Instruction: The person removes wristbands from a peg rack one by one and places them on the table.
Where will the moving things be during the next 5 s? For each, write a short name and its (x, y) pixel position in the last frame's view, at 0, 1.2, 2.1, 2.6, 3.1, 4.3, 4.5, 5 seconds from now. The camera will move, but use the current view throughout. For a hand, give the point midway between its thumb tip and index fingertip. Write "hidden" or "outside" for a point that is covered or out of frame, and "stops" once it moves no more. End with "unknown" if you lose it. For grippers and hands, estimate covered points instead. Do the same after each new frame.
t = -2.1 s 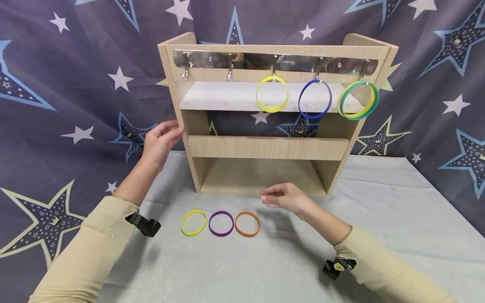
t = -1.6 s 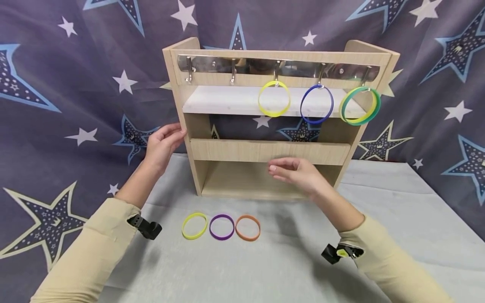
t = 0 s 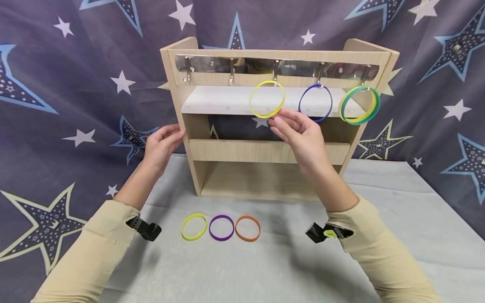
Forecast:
yellow wristband: (268, 99) (271, 99) (274, 99) (267, 117) (263, 134) (265, 164) (266, 171) (271, 185)
right hand: (270, 117) (274, 111) (280, 105) (277, 119) (271, 132) (271, 160) (272, 167) (276, 181)

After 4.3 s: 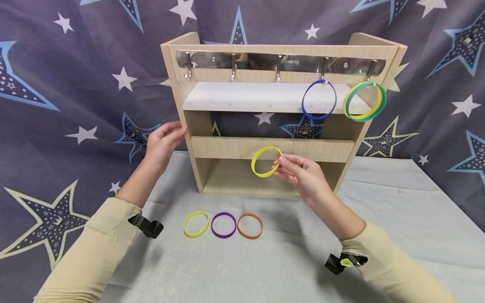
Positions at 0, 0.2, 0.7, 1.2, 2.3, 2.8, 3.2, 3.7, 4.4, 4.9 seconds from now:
yellow wristband: (267, 162) (268, 169) (272, 183) (272, 199) (275, 227) stops
right hand: (273, 158) (274, 164) (278, 179) (279, 194) (278, 218) (285, 213) (291, 199) (297, 179) (306, 152) (315, 133)

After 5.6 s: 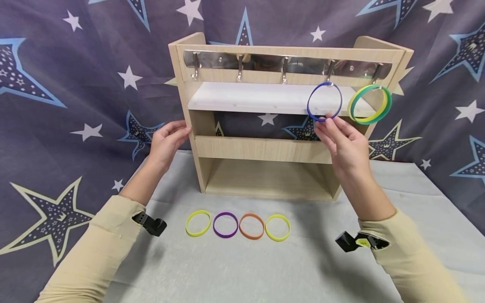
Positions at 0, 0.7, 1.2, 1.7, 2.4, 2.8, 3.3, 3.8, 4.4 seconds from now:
blue wristband: (324, 102) (322, 99) (324, 93) (325, 99) (315, 122) (313, 135) (310, 151) (308, 160) (306, 175)
right hand: (320, 120) (320, 112) (324, 107) (328, 111) (323, 127) (321, 141) (317, 157) (315, 167) (313, 180)

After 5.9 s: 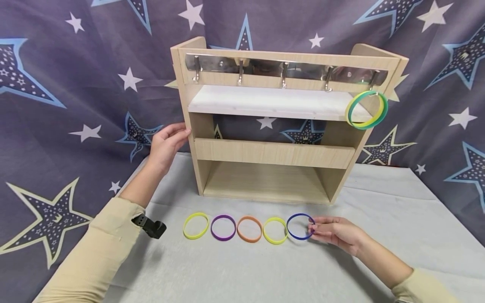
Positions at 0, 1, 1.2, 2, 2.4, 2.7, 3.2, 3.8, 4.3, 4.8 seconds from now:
right hand: (305, 225) (310, 227) (313, 223) (328, 197) (334, 185) (341, 177) (351, 161) (363, 141) (373, 127) (372, 126)

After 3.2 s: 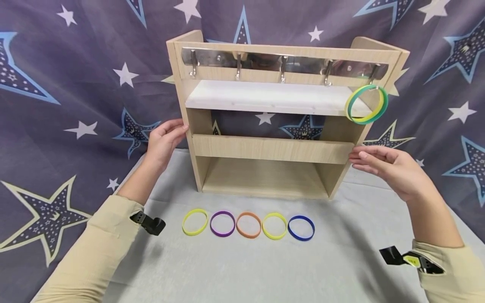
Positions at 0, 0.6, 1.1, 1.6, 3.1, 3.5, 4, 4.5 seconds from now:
green wristband: (368, 104) (368, 104) (368, 104) (368, 104) (367, 105) (369, 101) (376, 95) (362, 111)
right hand: (350, 157) (362, 137) (373, 122) (372, 122) (368, 119) (374, 112) (379, 106) (368, 117)

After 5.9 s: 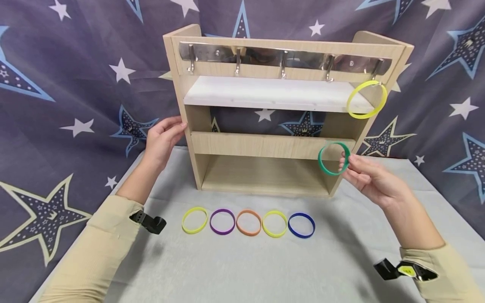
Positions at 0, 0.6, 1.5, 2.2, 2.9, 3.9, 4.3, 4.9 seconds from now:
green wristband: (334, 159) (334, 182) (328, 211) (330, 225) stops
right hand: (342, 158) (341, 181) (334, 206) (333, 215) (332, 215) (341, 194) (340, 184) (343, 164)

